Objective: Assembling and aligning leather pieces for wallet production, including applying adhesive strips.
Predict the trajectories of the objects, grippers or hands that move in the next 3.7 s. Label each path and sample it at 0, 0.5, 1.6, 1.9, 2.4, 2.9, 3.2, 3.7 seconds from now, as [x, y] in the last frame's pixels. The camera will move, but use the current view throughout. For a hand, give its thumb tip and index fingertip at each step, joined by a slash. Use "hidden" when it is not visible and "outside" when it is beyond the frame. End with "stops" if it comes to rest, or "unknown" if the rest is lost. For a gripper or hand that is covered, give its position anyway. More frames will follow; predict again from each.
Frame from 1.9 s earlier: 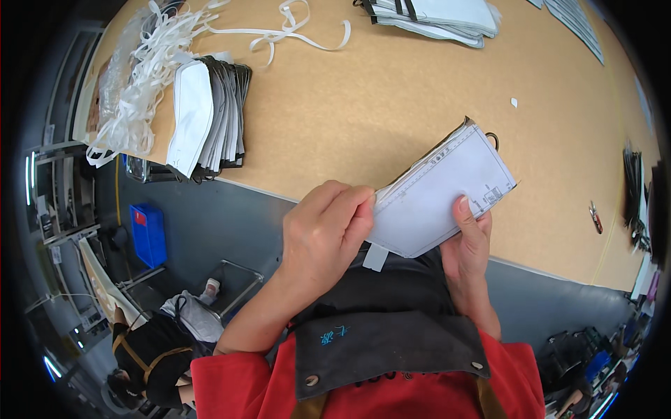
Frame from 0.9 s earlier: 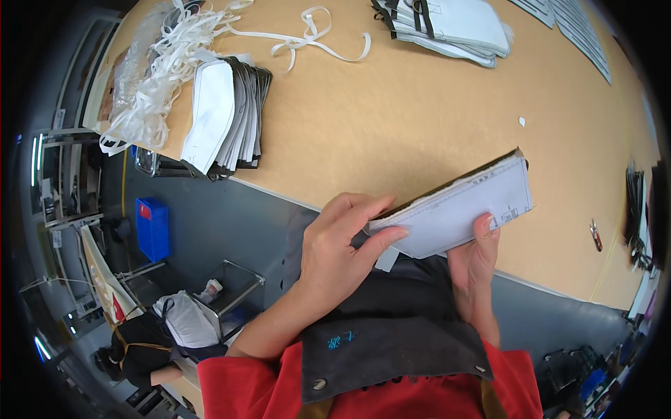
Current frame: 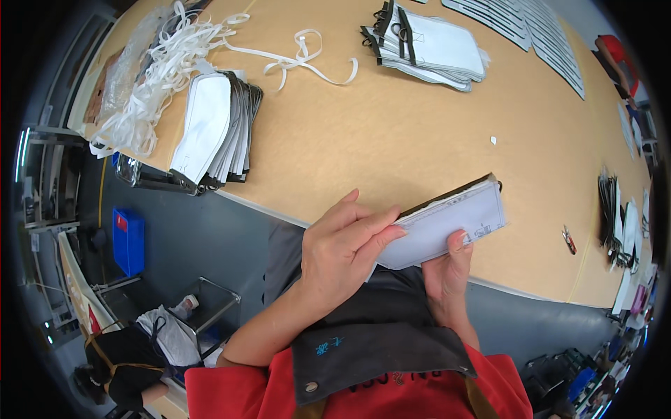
white wallet panel with dark leather edging: [440, 225] [434, 221] [472, 199] [466, 204] [356, 244] [355, 258] stops
left hand: [394, 233]/[391, 208] [404, 217]/[401, 195] [392, 261]/[356, 178] [400, 221]/[397, 190] [323, 224]/[331, 191] [328, 245]/[333, 221] [345, 250]/[343, 221] [351, 245]/[349, 223]
right hand: [462, 232]/[452, 203] [441, 230]/[433, 205] [515, 217]/[495, 179] [519, 232]/[497, 182] [376, 266]/[370, 238] [407, 234]/[397, 227] [409, 231]/[407, 229] [408, 228]/[417, 226]

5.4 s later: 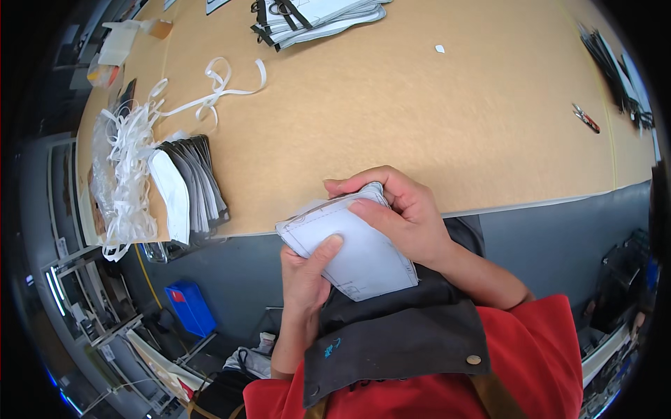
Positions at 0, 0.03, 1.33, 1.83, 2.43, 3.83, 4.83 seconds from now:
white wallet panel with dark leather edging: [351, 244] [351, 244] [351, 246] [349, 245] [351, 255] [374, 236] [370, 247]
left hand: [337, 236]/[328, 209] [337, 237]/[328, 209] [335, 238]/[328, 208] [338, 239]/[327, 210] [341, 246]/[333, 214] [331, 231]/[305, 195] [327, 230]/[311, 197]
right hand: [356, 206]/[339, 187] [356, 206]/[341, 187] [360, 214]/[347, 168] [355, 220]/[355, 156] [368, 213]/[376, 191] [396, 233]/[388, 199] [398, 234]/[385, 206]

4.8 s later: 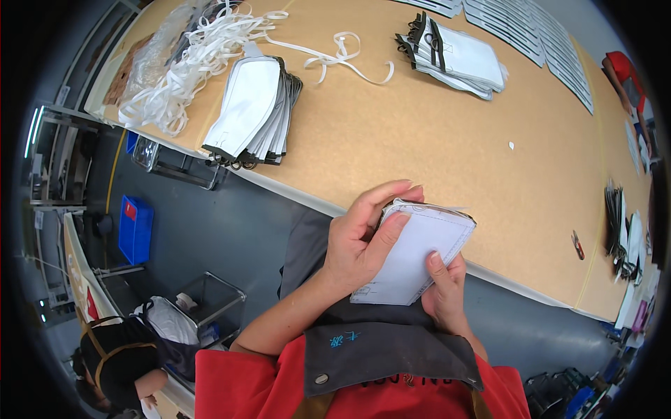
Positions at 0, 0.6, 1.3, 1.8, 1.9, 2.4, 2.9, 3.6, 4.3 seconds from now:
white wallet panel with dark leather edging: [413, 251] [414, 252] [414, 253] [416, 253] [416, 254] [419, 251] [423, 255] [411, 273] [426, 266]
left hand: [400, 218]/[402, 187] [398, 220]/[389, 198] [398, 220]/[386, 196] [404, 223]/[397, 185] [405, 223]/[398, 185] [404, 224]/[388, 187] [408, 237]/[396, 213] [398, 251]/[396, 225] [413, 273]/[392, 251]
right hand: [434, 253]/[426, 230] [433, 254]/[427, 229] [434, 253]/[426, 232] [436, 253]/[427, 232] [436, 253]/[428, 232] [438, 254]/[432, 229] [446, 254]/[438, 227] [432, 275]/[429, 246] [436, 269]/[431, 250]

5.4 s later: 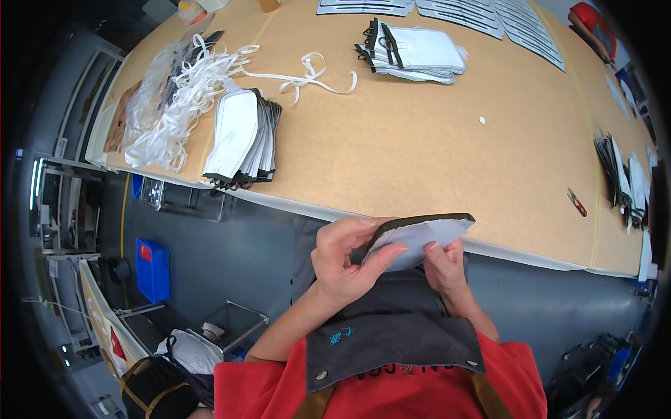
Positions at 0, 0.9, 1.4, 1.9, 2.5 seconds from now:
white wallet panel with dark leather edging: [414, 241] [378, 235] [384, 242] [386, 248] [379, 253]
left hand: [400, 245]/[375, 226] [354, 213]/[354, 198] [382, 250]/[371, 217] [372, 251]/[371, 241] [364, 256]/[364, 248]
right hand: [429, 244]/[421, 226] [404, 210]/[405, 176] [397, 248]/[394, 227] [387, 259]/[383, 237] [375, 263]/[371, 247]

